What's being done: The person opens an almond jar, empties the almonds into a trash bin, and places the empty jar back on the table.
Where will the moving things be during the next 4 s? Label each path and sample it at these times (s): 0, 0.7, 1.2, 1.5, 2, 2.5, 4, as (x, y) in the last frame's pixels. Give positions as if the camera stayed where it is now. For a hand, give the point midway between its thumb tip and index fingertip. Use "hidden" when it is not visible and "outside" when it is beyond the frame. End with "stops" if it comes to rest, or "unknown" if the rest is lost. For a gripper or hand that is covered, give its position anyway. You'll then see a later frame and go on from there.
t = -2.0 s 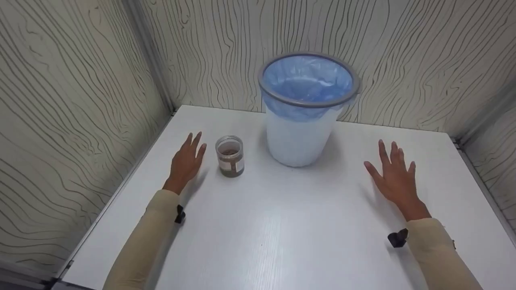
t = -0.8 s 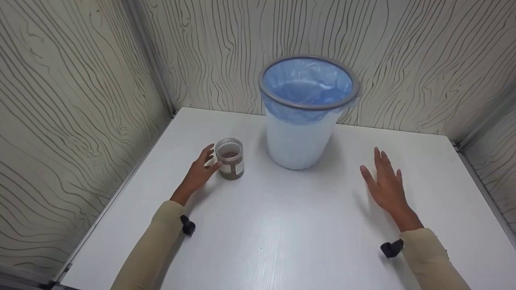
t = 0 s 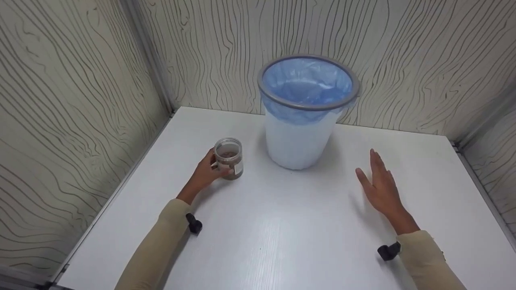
clear almond jar with white label and lid: (229, 160) (229, 159) (232, 160) (232, 161) (238, 163) (242, 166) (256, 173)
left hand: (234, 164) (235, 165) (238, 165) (239, 166) (244, 169) (248, 171) (262, 177)

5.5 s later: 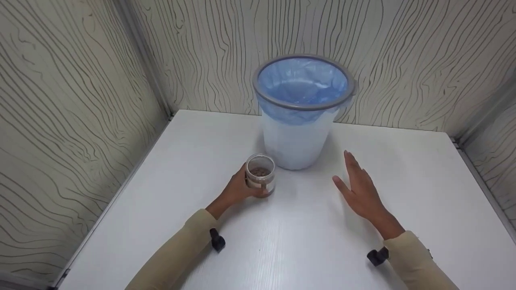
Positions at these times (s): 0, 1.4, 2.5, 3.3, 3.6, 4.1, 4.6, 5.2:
clear almond jar with white label and lid: (260, 175) (274, 173) (282, 171) (286, 170) (288, 171) (289, 171) (292, 170) (294, 169)
left hand: (268, 181) (281, 182) (286, 179) (289, 178) (290, 179) (290, 179) (292, 178) (295, 177)

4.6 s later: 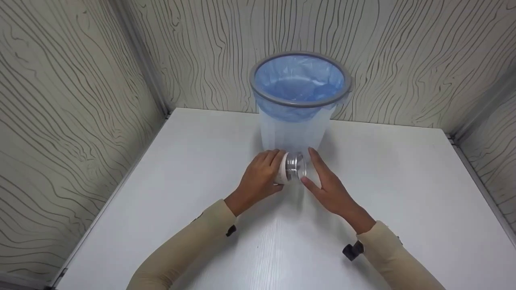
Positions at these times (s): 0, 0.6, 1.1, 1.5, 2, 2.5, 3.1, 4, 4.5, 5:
clear almond jar with white label and lid: (289, 168) (291, 166) (292, 165) (295, 166) stops

